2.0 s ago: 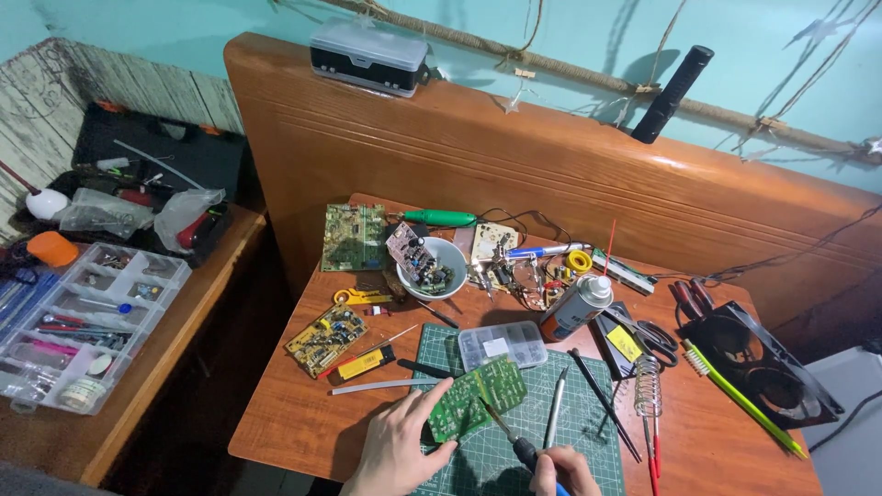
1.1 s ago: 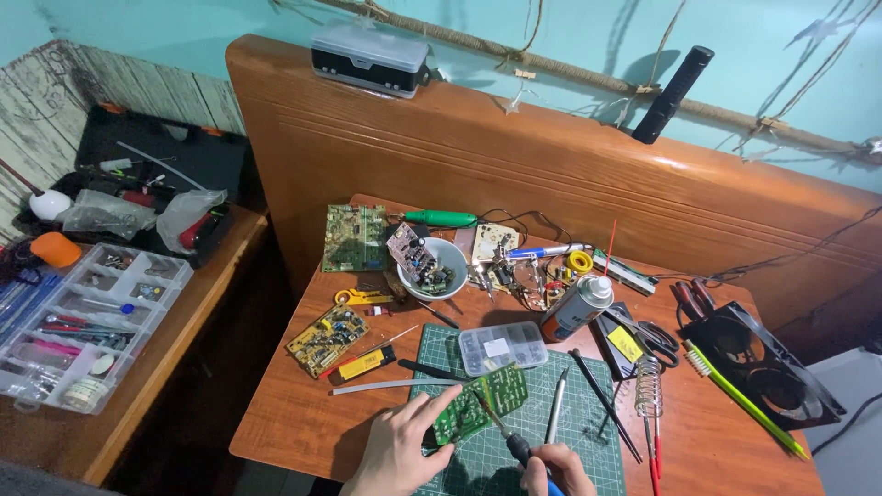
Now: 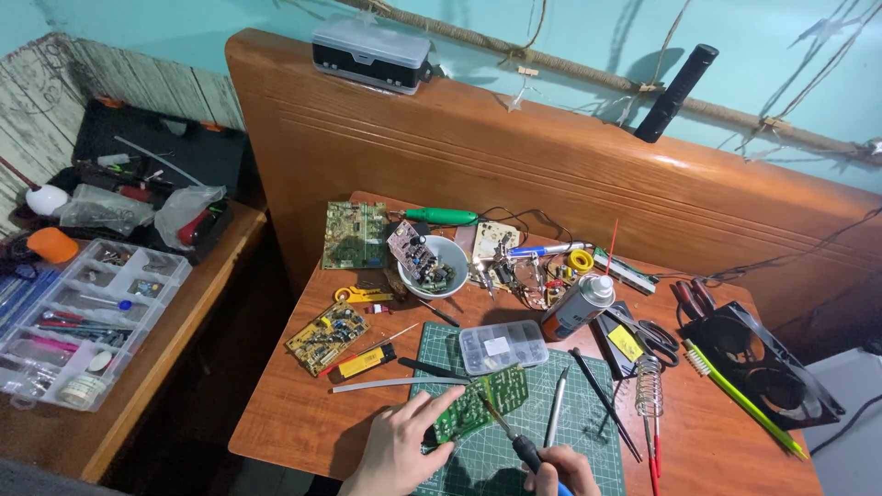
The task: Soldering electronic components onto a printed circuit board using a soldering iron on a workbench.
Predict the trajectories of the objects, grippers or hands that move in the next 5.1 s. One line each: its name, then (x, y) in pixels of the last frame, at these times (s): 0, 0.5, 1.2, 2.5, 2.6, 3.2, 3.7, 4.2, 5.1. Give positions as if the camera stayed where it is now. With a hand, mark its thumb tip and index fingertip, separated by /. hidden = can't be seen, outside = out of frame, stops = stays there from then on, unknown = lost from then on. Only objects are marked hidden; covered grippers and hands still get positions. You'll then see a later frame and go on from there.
right hand: (546, 458)/(538, 452) (542, 454)/(534, 451) (538, 449)/(532, 448) (531, 449)/(529, 446) (532, 450)/(530, 447) (528, 450)/(529, 450) (526, 449)/(529, 451) (527, 451)/(527, 451) (523, 444)/(522, 448)

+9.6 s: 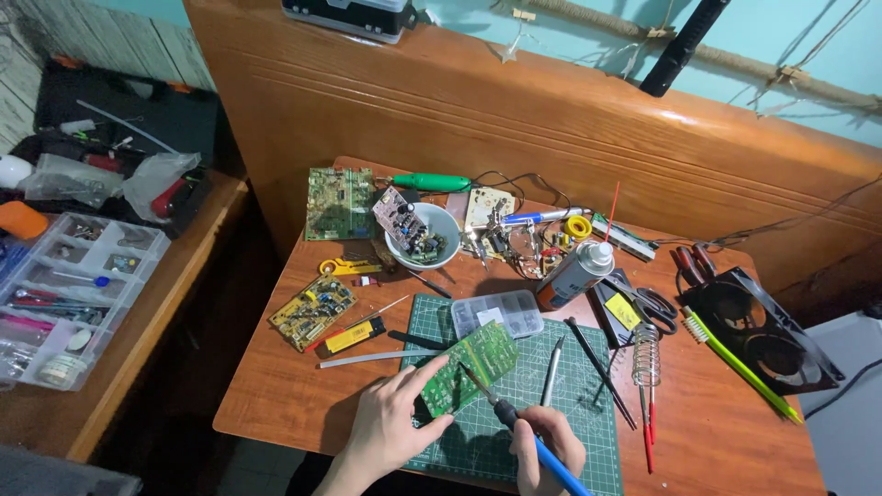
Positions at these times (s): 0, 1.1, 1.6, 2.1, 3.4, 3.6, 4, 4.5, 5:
right hand: (520, 418)/(518, 415) (546, 428)/(532, 428) (545, 423)/(533, 426) (516, 424)/(515, 419) (532, 433)/(525, 430) (518, 435)/(513, 430) (509, 431)/(504, 431) (510, 429)/(507, 430) (516, 426)/(510, 429)

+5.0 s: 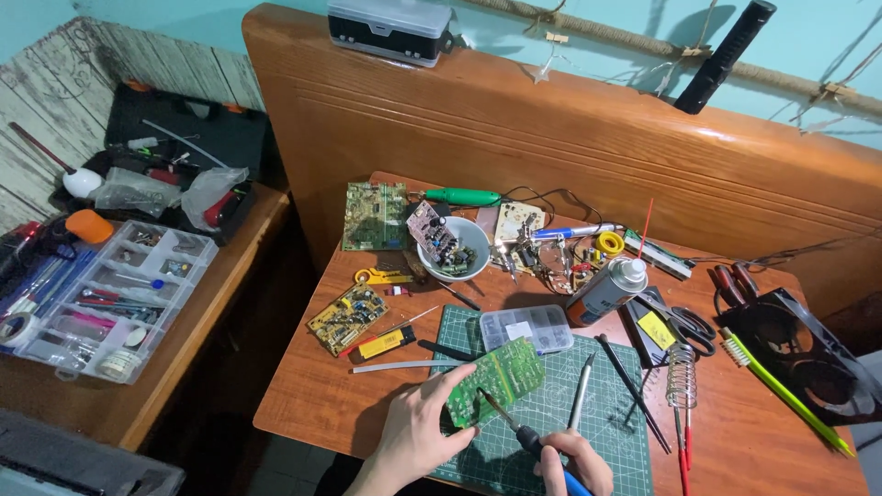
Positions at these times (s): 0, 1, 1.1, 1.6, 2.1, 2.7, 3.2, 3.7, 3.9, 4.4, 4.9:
right hand: (546, 442)/(539, 444) (553, 441)/(544, 444) (552, 439)/(543, 444) (549, 437)/(539, 440) (549, 438)/(540, 439) (554, 438)/(544, 442) (555, 439)/(544, 442) (565, 435)/(555, 440) stops

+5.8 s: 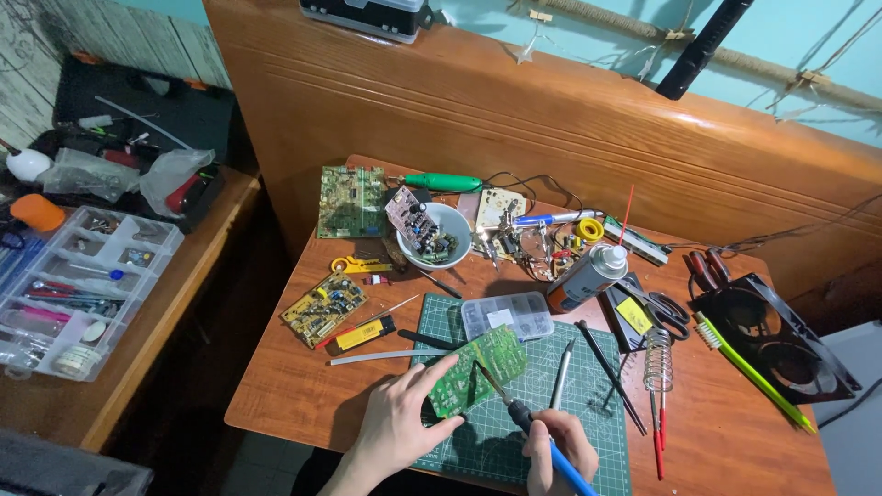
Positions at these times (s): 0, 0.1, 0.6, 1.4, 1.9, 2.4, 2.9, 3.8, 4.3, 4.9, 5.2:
right hand: (538, 420)/(531, 419) (539, 420)/(532, 419) (531, 419)/(528, 416) (568, 423)/(548, 423) (566, 425)/(546, 425) (562, 423)/(546, 423) (560, 423)/(545, 423) (557, 422)/(542, 424) (555, 422)/(541, 421) (548, 420)/(536, 421) (548, 420)/(537, 421)

